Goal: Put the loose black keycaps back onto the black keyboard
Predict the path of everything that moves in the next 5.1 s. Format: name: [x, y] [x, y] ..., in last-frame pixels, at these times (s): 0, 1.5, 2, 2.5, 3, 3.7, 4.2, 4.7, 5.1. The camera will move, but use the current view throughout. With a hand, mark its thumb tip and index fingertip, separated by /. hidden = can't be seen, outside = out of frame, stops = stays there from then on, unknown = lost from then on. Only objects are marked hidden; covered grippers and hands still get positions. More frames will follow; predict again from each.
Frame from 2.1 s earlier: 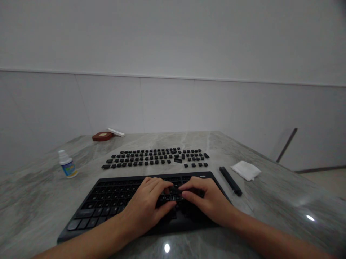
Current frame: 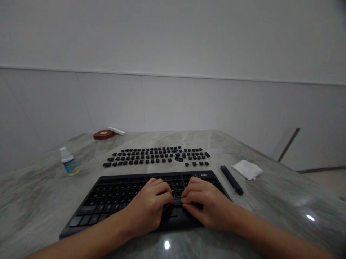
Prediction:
left hand: [164, 196]/[175, 206] [162, 199]/[174, 206] [164, 200]/[175, 205] [169, 202]/[175, 201] [172, 206]/[175, 213] [169, 206]/[173, 205] [169, 207]/[176, 206] stops
right hand: [186, 204]/[183, 210] [186, 203]/[185, 209] [186, 203]/[185, 208] [185, 202]/[185, 205] [187, 205]/[188, 214] [186, 206]/[191, 215] [185, 160]/[182, 161] [180, 158]/[176, 159] [180, 157]/[176, 159]

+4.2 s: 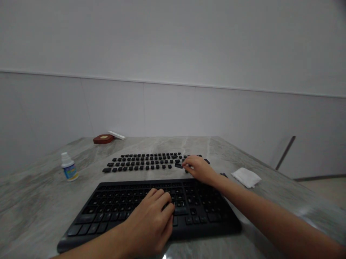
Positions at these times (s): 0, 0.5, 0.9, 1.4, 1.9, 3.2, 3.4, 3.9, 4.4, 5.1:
small black keycap: [187, 170] [186, 171] [186, 171] [186, 171] [190, 193] [193, 205] [192, 205] [192, 207] [194, 211] [195, 212]
right hand: [185, 167]/[182, 168] [180, 165]/[176, 166] [180, 164]/[176, 165] [189, 173]/[185, 173] [191, 194]/[192, 195] [193, 208]/[193, 211] [192, 207]/[193, 211] [193, 209]/[191, 211] [195, 213]/[195, 217] [199, 214]/[193, 214]

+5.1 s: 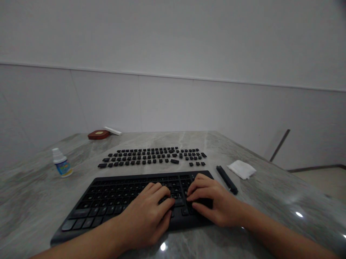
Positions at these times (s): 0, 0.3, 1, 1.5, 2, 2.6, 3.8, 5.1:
left hand: [168, 210]/[177, 206] [169, 210]/[177, 207] [169, 211]/[176, 207] [169, 210]/[176, 207] [169, 210]/[176, 207] [180, 231]/[185, 207] [171, 229]/[185, 208] [171, 230]/[184, 207]
right hand: [195, 205]/[188, 204] [199, 201]/[203, 211] [196, 198]/[196, 210] [191, 203]/[192, 216] [192, 208]/[193, 221] [204, 174]/[205, 170] [199, 166]/[193, 162] [195, 168]/[189, 172]

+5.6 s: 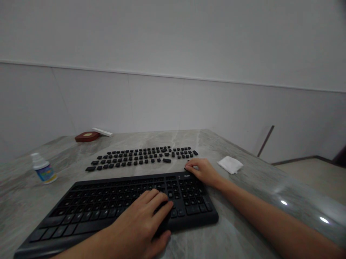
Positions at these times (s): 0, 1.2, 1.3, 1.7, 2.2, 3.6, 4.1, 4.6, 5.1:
black keyboard: [125, 206] [125, 206] [122, 205] [109, 210] stops
small black keycap: [185, 168] [203, 180] [201, 178] [194, 185] [178, 196] [173, 204] [172, 198] [170, 198] [173, 206]
left hand: [162, 228]/[175, 206] [165, 226]/[178, 214] [162, 227]/[178, 212] [168, 235]/[174, 208] [167, 234]/[173, 209] [171, 236]/[172, 211] [171, 238]/[175, 214] [170, 237]/[174, 215] [170, 236]/[172, 212]
right hand: [187, 167]/[185, 171] [211, 187]/[206, 189] [210, 186]/[204, 188] [201, 191]/[196, 193] [180, 199]/[179, 199] [177, 207]/[172, 205] [176, 198]/[170, 199] [173, 201]/[168, 199] [175, 206]/[172, 210]

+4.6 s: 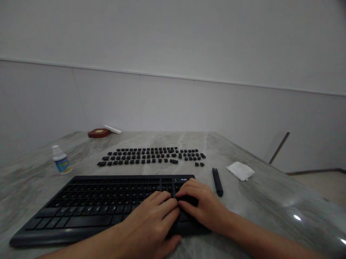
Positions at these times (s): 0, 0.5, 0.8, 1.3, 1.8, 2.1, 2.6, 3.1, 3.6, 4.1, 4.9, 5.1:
small black keycap: [178, 199] [180, 208] [181, 208] [183, 207] [183, 207] [183, 209] [182, 208] [183, 209] hidden hidden hidden hidden
black stick-shaped tool: [217, 181] [217, 181] [217, 181] [217, 181] [217, 181] [217, 181] [217, 181] [217, 181] [217, 181] [220, 179] [235, 177] [235, 177]
right hand: [181, 203]/[176, 200] [184, 208]/[180, 211] [183, 210]/[183, 215] [192, 206]/[183, 212] [190, 207]/[184, 212] [191, 211]/[185, 217] [187, 213]/[189, 225] [187, 216]/[191, 227] [195, 184]/[193, 190] [222, 175]/[214, 170] [199, 168]/[194, 166] [199, 168]/[194, 168]

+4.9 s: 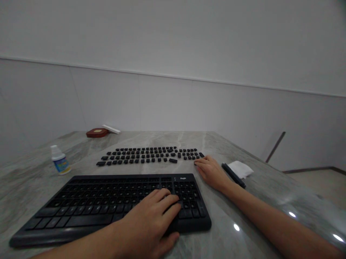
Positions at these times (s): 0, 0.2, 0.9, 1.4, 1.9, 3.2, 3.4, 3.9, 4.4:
small black keycap: [195, 163] [195, 163] [192, 164] [189, 164] [190, 165] [183, 190] [183, 188] [181, 195] [181, 196]
right hand: [198, 167]/[193, 165] [197, 167]/[193, 167] [196, 168]/[191, 165] [194, 172]/[187, 168] [194, 172]/[187, 169] [185, 194]/[179, 191] [186, 192]/[180, 186] [186, 198]/[183, 201] [187, 198]/[181, 189]

